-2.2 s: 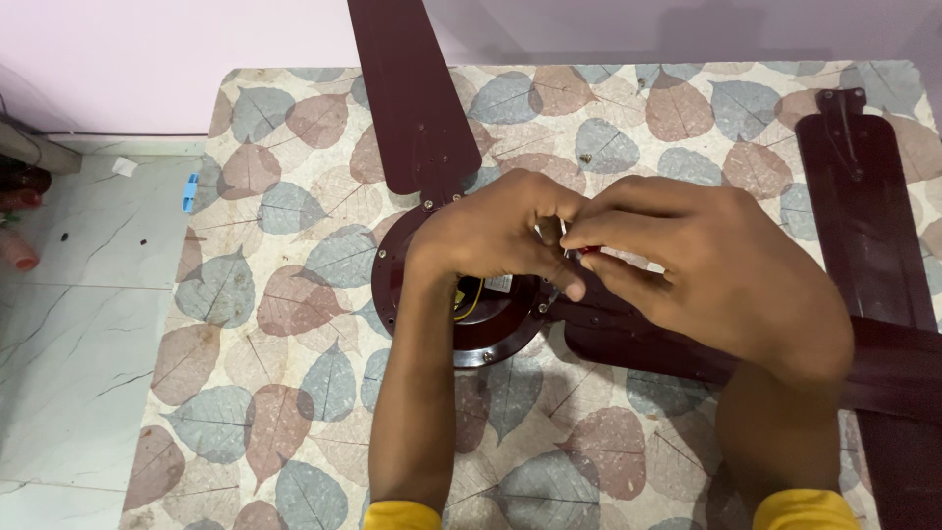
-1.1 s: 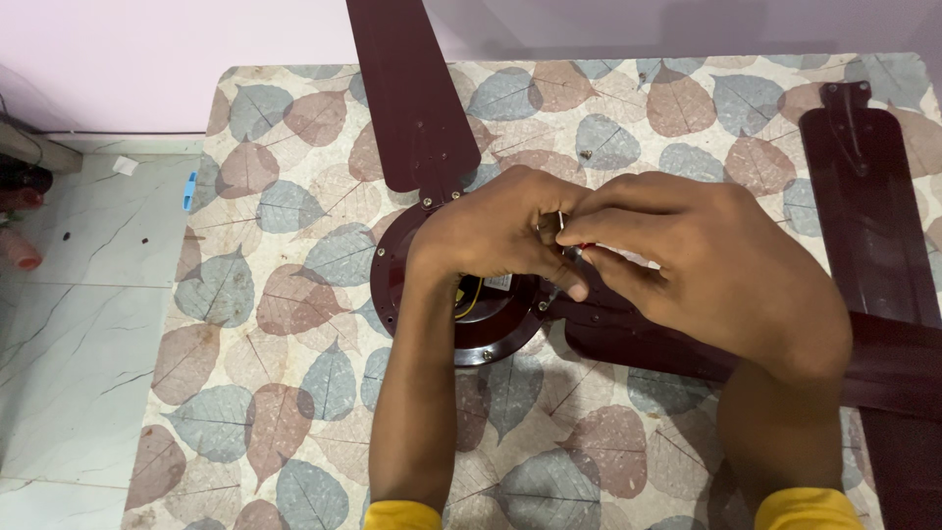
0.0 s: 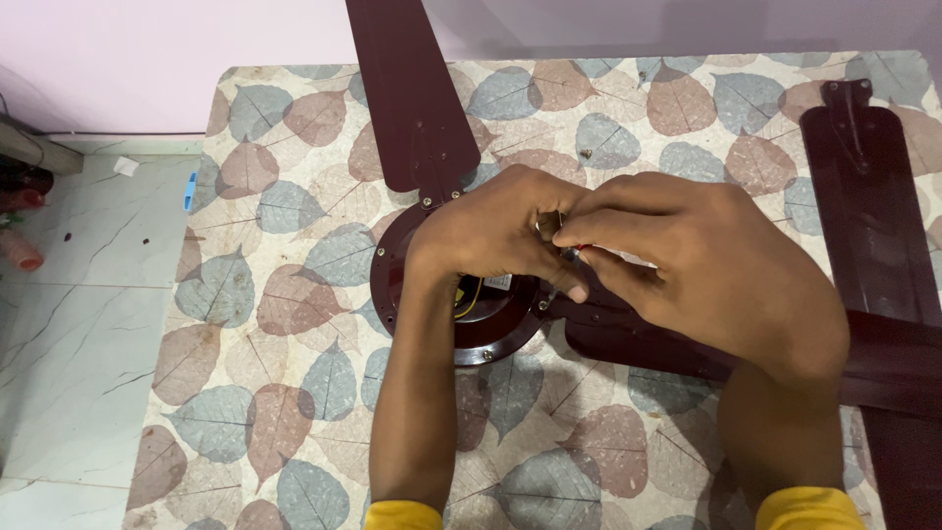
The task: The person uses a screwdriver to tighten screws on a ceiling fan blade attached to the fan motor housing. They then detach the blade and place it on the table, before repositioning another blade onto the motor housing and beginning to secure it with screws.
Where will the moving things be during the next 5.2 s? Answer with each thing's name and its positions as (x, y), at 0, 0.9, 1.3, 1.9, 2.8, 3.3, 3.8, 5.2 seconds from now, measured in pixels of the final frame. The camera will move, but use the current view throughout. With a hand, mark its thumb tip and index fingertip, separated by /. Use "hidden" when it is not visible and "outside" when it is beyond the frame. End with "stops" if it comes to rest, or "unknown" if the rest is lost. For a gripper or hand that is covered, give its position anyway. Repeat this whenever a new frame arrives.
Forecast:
left hand: (577, 298)/(605, 240) (578, 297)/(608, 236) (574, 284)/(584, 256) (577, 281)/(576, 253) (563, 268)/(582, 261) (563, 267)/(589, 256) (568, 272)/(592, 258) (573, 290)/(590, 258)
right hand: (587, 262)/(564, 235) (586, 264)/(561, 234) (593, 266)/(567, 245) (592, 258)/(593, 234) (584, 266)/(584, 234) (580, 265)/(580, 230) (579, 268)/(578, 227) (588, 281)/(578, 265)

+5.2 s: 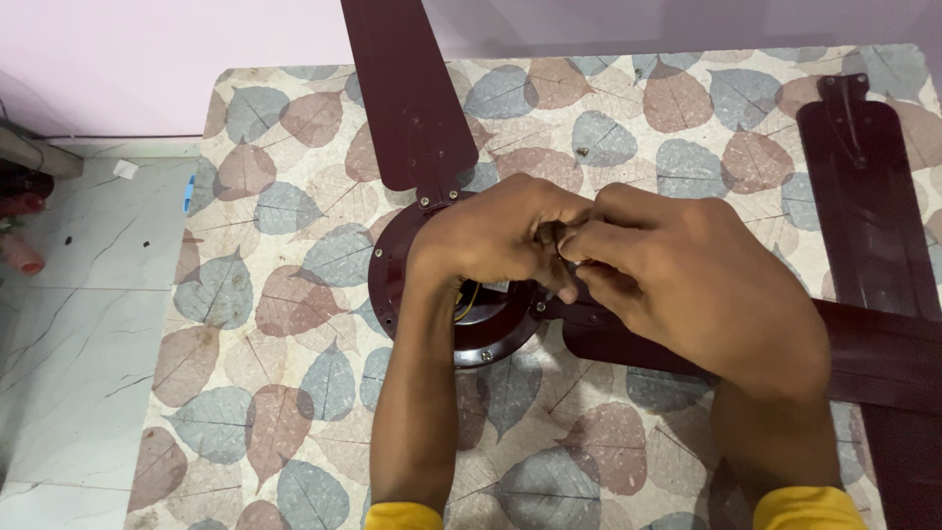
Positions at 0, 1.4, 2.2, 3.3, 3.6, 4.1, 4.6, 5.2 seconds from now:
left hand: (571, 289)/(589, 256) (564, 295)/(578, 261) (566, 301)/(582, 261) (566, 301)/(581, 259) (567, 293)/(564, 264) (575, 275)/(583, 246) (573, 268)/(581, 243) (573, 275)/(575, 244)
right hand: (586, 280)/(576, 264) (569, 268)/(563, 224) (579, 279)/(566, 259) (576, 252)/(579, 230) (586, 265)/(564, 244) (574, 248)/(568, 215) (572, 246)/(564, 215) (575, 253)/(564, 220)

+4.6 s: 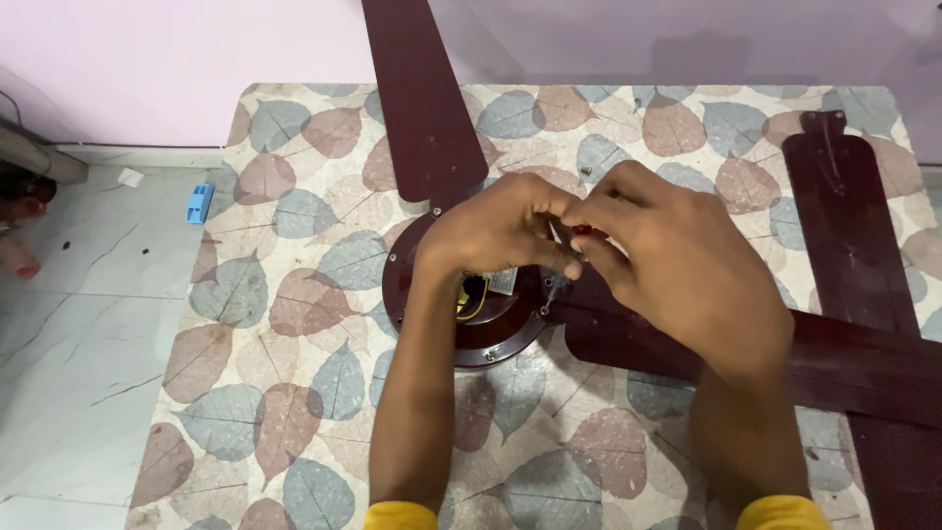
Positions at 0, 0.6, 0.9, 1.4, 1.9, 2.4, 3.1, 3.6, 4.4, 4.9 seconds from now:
left hand: (579, 272)/(586, 249) (578, 279)/(580, 250) (574, 280)/(586, 252) (571, 273)/(582, 256) (568, 284)/(574, 259) (568, 282)/(573, 264) (565, 289)/(570, 268) (571, 268)/(577, 250) (567, 273)/(572, 254) (565, 280)/(579, 260)
right hand: (579, 249)/(572, 220) (582, 256)/(572, 225) (577, 256)/(563, 237) (570, 261)/(566, 236) (572, 264)/(568, 230) (591, 282)/(562, 256) (572, 269)/(578, 241) (566, 263)/(570, 219) (574, 249)/(582, 227) (573, 255)/(558, 238)

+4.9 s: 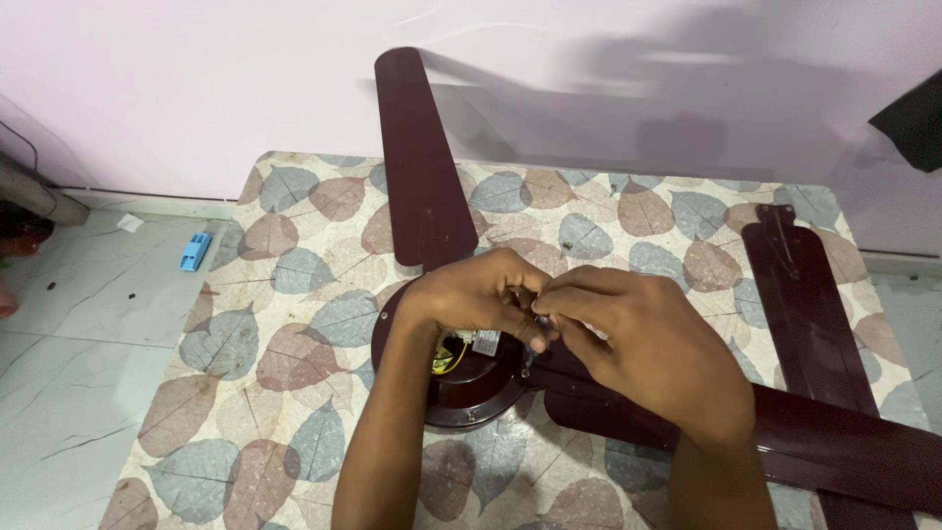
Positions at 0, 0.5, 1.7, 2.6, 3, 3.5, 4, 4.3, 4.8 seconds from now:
right hand: (551, 324)/(538, 309) (549, 335)/(537, 318) (567, 350)/(547, 342) (558, 329)/(534, 311) (543, 329)/(551, 286) (557, 333)/(543, 317) (545, 329)/(540, 297) (560, 345)/(544, 325) (547, 336)/(545, 312)

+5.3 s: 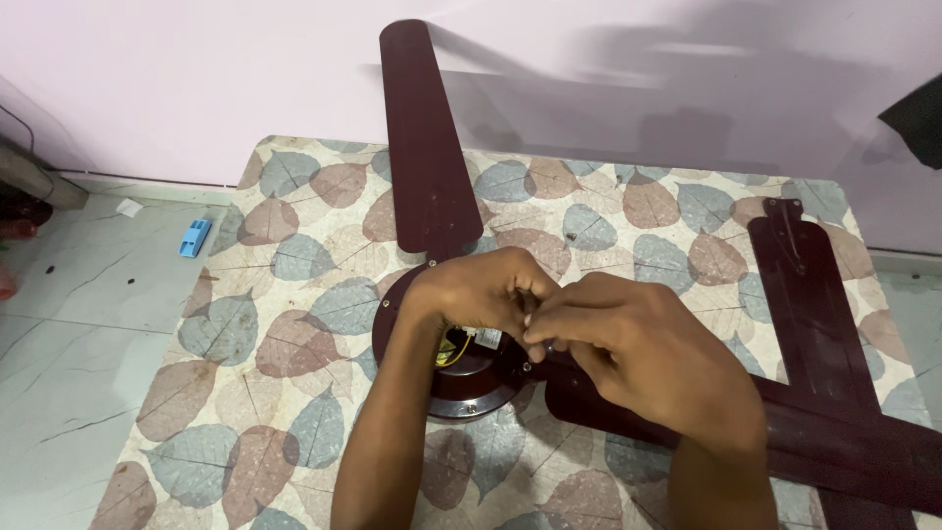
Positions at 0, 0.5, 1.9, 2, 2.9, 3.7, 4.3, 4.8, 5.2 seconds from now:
small screwdriver with red cap: (546, 340) (553, 323) (548, 329) (547, 332) (550, 328) stops
right hand: (565, 342)/(529, 333) (548, 330)/(552, 291) (554, 330)/(537, 311) (555, 334)/(536, 325) (559, 333)/(551, 311) (556, 325)/(547, 306) (552, 319)/(556, 279) (567, 325)/(547, 304) (564, 312)/(563, 287)

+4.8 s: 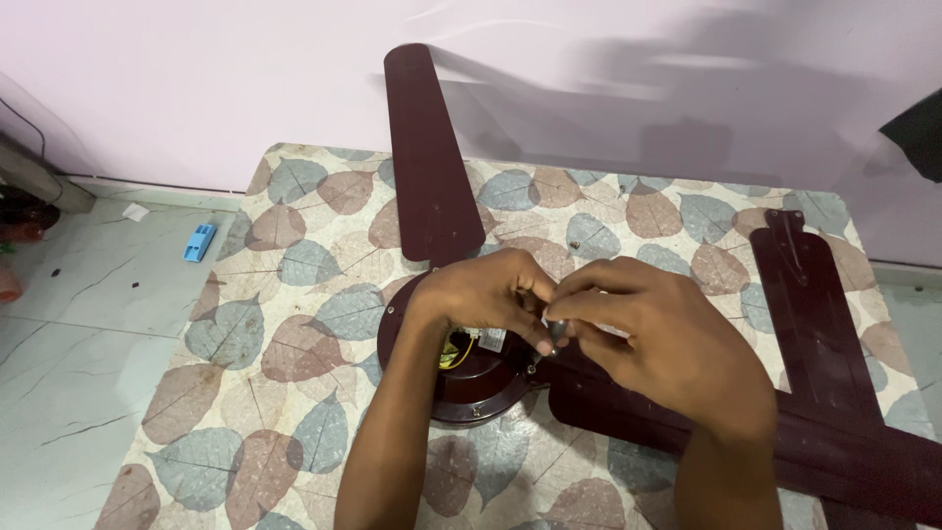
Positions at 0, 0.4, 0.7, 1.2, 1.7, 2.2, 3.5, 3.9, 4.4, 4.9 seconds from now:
right hand: (570, 333)/(550, 312) (567, 320)/(566, 295) (563, 333)/(549, 313) (559, 324)/(563, 297) (567, 338)/(554, 302) (568, 335)/(548, 317) (564, 336)/(547, 315) (561, 328)/(556, 308) (579, 347)/(549, 322) (568, 350)/(548, 331)

